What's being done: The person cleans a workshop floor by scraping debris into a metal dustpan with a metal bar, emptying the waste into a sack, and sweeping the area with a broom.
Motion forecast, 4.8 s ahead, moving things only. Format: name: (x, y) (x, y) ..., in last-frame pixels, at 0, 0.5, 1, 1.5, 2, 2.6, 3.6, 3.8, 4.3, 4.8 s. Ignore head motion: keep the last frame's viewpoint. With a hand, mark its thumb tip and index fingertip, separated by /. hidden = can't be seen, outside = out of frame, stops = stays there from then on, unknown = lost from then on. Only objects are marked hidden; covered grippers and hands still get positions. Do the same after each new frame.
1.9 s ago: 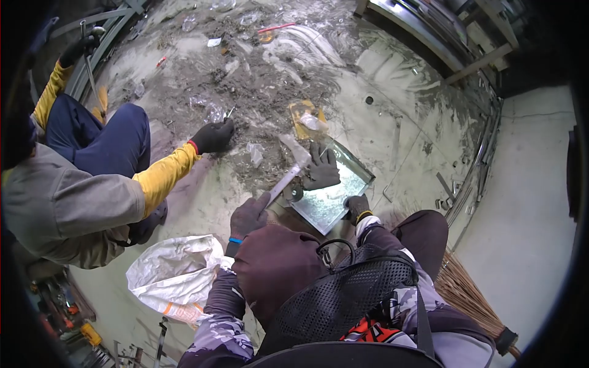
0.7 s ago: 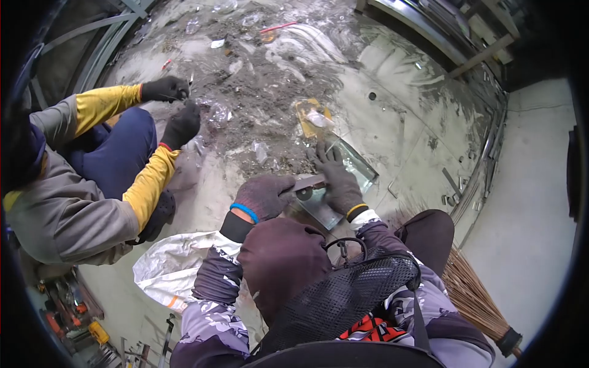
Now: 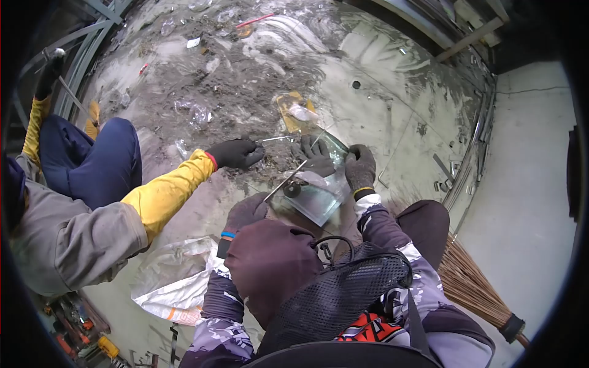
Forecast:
flat metal bar: (285, 181) (271, 203) (248, 216) (248, 217) (243, 224) (233, 229) (252, 219) (254, 208) (220, 178) (303, 211)
thin bent metal wire: hidden hidden (277, 49) (278, 54) (272, 58) (310, 62) (345, 81) (354, 83) (390, 75) outside
left hand: (264, 205)/(265, 194) (258, 204)/(259, 196) (269, 173)/(267, 173) (259, 177)/(258, 178) (278, 175)/(277, 177) (263, 196)/(266, 191) (241, 240)/(240, 231) (237, 235)/(237, 225) (206, 205)/(210, 190) (229, 281)/(241, 251)
right hand: (352, 154)/(353, 149) (313, 93)/(315, 91) (278, 85)/(277, 82) (280, 85)/(279, 83) (281, 91)/(278, 85) (315, 82)/(311, 81) (348, 103)/(346, 99) (356, 102)/(353, 96) (399, 92)/(404, 90) (500, 35)/(497, 24)

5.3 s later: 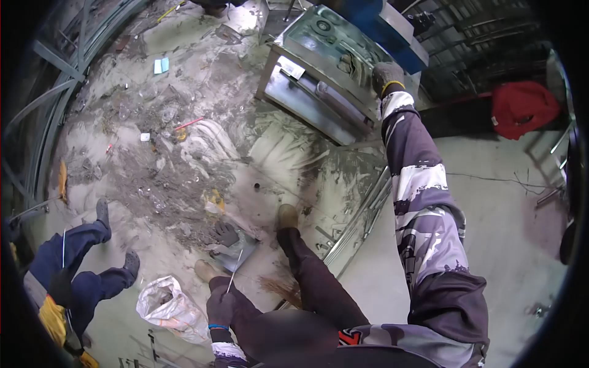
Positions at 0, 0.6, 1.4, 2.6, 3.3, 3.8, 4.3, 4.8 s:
flat metal bar: (235, 270) (259, 261) (213, 290) (162, 199) (171, 173) (176, 175) (187, 188) (207, 181)
left hand: (230, 295)/(228, 290) (252, 285)/(249, 279) (212, 312)/(211, 306) (163, 213)/(159, 209) (163, 186)/(162, 179) (168, 189)/(165, 182) (182, 195)/(180, 190) (200, 189)/(199, 186)
right hand: (379, 76)/(379, 75) (389, 58)/(381, 59) (235, 232)/(235, 232) (249, 252)/(257, 250) (251, 252)/(258, 250) stops

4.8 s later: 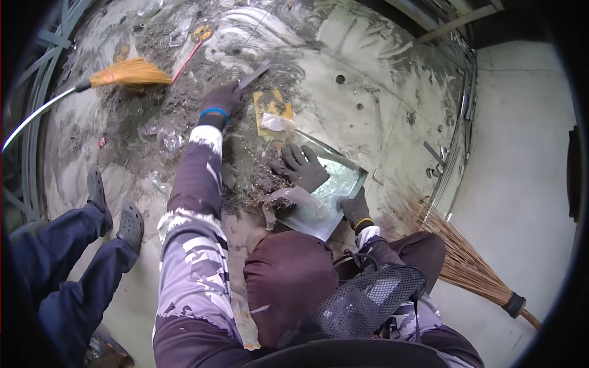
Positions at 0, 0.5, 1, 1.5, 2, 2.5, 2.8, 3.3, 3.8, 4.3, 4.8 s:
flat metal bar: (252, 77) (233, 93) (278, 154) (176, 150) (169, 181) (208, 200) (279, 185) (285, 183) (236, 202) (189, 227) (187, 239)
metal dustpan: (323, 189) (343, 189) (351, 168) (349, 165) (351, 169) (353, 172) (350, 175) (353, 177) (320, 188) stops
short thin metal rod: hidden hidden hidden (265, 167) (265, 167) (265, 167) (265, 167) (265, 167) (265, 167) (265, 167) (247, 185)
yellow and grey sandpaper sheet: (273, 113) (273, 113) (282, 120) (278, 129) stops
left hand: (241, 90)/(238, 90) (222, 111)/(220, 109) (263, 174)/(262, 173) (180, 175)/(179, 175) (183, 200)/(180, 201) (215, 207)/(211, 205) (256, 200)/(255, 197) (261, 196)/(258, 194) (229, 228)/(225, 226) (198, 251)/(199, 251) (202, 262)/(203, 261)
right hand: (343, 201)/(354, 190) (363, 198)/(369, 187) (377, 167)/(382, 161) (376, 162)/(378, 150) (379, 165)/(380, 156) (381, 170)/(380, 160) (378, 171)/(376, 163) (379, 170)/(379, 160) (359, 153)/(364, 145) (260, 203)/(263, 199) (245, 208)/(242, 196)

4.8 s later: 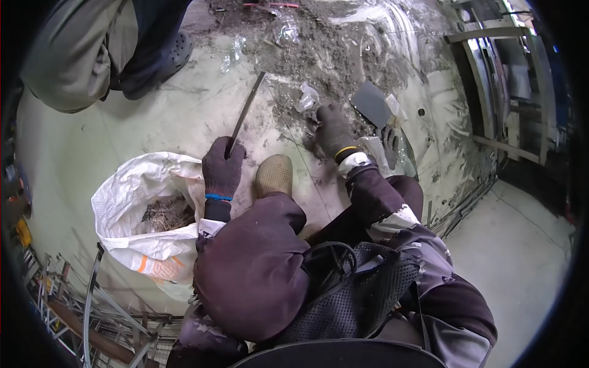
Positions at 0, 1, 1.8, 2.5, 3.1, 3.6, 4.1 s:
flat metal bar: (246, 111) (243, 116) (253, 125) (260, 121) (294, 91) (361, 112) (373, 128)
short thin metal rod: (318, 120) hidden (373, 68) (381, 53) outside (394, 17) (355, 66)
left hand: (240, 145)/(237, 146) (237, 150)/(233, 149) (244, 156)/(241, 156) (251, 157)/(249, 160) (268, 139)/(251, 138) (317, 194)/(299, 182) (323, 210)/(310, 200)
right hand: (312, 133)/(318, 122) (309, 122)/(310, 113) (382, 74)/(385, 73) (397, 64)/(403, 59) outside (418, 22)/(413, 15) (377, 64)/(378, 51)

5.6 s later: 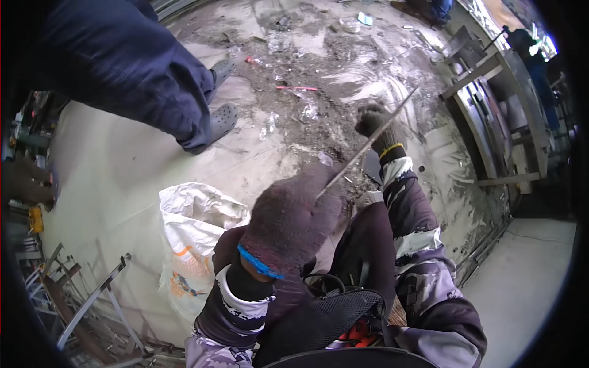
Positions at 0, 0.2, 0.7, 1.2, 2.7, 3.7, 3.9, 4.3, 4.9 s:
flat metal bar: (368, 144) (401, 176) (393, 180) (387, 171) (288, 87) (166, 104) (144, 110) (79, 189) (74, 201)
short thin metal rod: hidden hidden (371, 120) hidden hidden outside outside hidden hidden
left hand: (334, 198)/(333, 190) (364, 212)/(354, 205) (348, 220)/(347, 209) (347, 207)/(341, 203) (281, 144)/(290, 148) (216, 120)/(219, 123) (208, 143)/(210, 139) (127, 201)/(141, 197) (116, 209)/(123, 203)
right hand: (362, 111)/(359, 107) (345, 126)/(341, 120) (365, 138)/(363, 131) (351, 138)/(349, 137) (285, 13)/(280, 18) outside outside (119, 33)/(118, 33) (57, 69)/(59, 66)

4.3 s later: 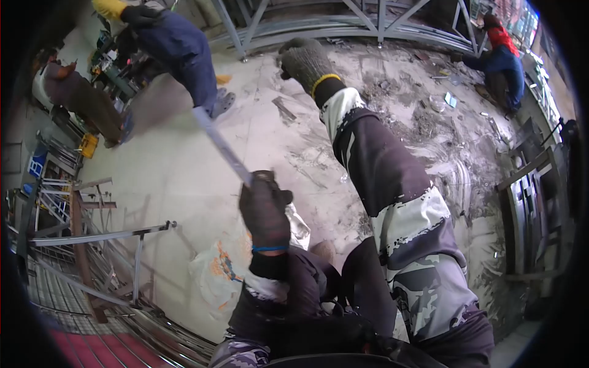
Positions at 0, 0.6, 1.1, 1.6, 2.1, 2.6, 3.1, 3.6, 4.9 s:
flat metal bar: (223, 147) (203, 153) (199, 161) (206, 160) (206, 159) (201, 156) (339, 178) (361, 186) (385, 155)
metal dustpan: (451, 267) (451, 267) (451, 267) (451, 267) (451, 267) (451, 267) (451, 267) (449, 274) (434, 123)
left hand: (262, 175)/(272, 178) (245, 177)/(253, 176) (242, 183)/(253, 181) (248, 184)/(260, 181) (253, 183)/(261, 180) (237, 178)/(253, 175) (327, 200)/(328, 204) (345, 194)/(343, 196) (382, 169)/(382, 165)
right hand: (282, 55)/(279, 54) (220, 49)/(220, 47) (216, 42)/(219, 38) (221, 44)/(222, 41) (214, 47)/(216, 43) (323, 66)/(322, 61) (422, 314)/(424, 321) (413, 310)/(417, 308) (424, 248)/(427, 249)

